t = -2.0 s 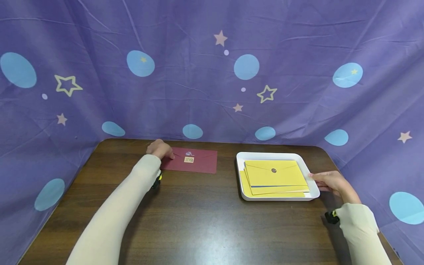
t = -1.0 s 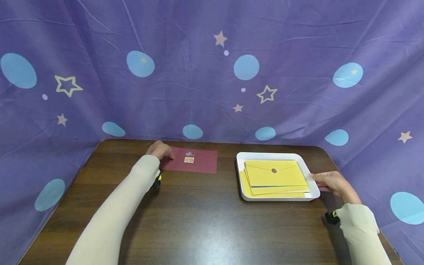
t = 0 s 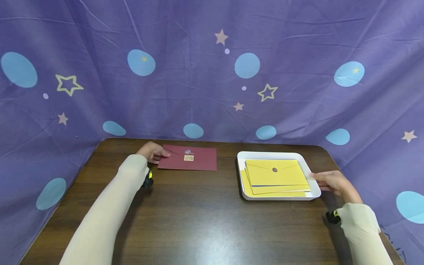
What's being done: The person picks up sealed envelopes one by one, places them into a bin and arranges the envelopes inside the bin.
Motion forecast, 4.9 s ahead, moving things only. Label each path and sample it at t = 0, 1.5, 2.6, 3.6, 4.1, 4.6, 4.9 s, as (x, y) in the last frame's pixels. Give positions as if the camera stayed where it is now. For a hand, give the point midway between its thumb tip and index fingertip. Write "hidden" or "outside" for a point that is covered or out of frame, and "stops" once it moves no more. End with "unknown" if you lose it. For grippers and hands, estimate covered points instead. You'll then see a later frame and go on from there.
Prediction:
maroon envelope with stamp: (189, 158) (191, 160) (203, 158) (230, 165) (235, 167) (239, 168) (243, 166)
left hand: (160, 153) (159, 156) (170, 151) (199, 154) (203, 154) (209, 156) (213, 157)

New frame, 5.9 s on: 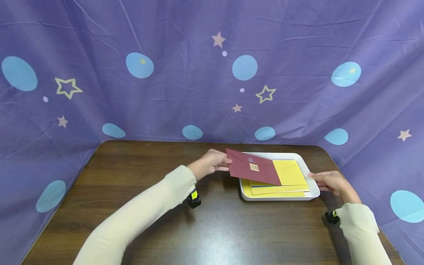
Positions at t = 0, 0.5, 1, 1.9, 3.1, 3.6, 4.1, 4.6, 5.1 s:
maroon envelope with stamp: (254, 167) (259, 169) (263, 170) (270, 171) (275, 173) stops
left hand: (227, 160) (231, 163) (233, 167) (243, 171) stops

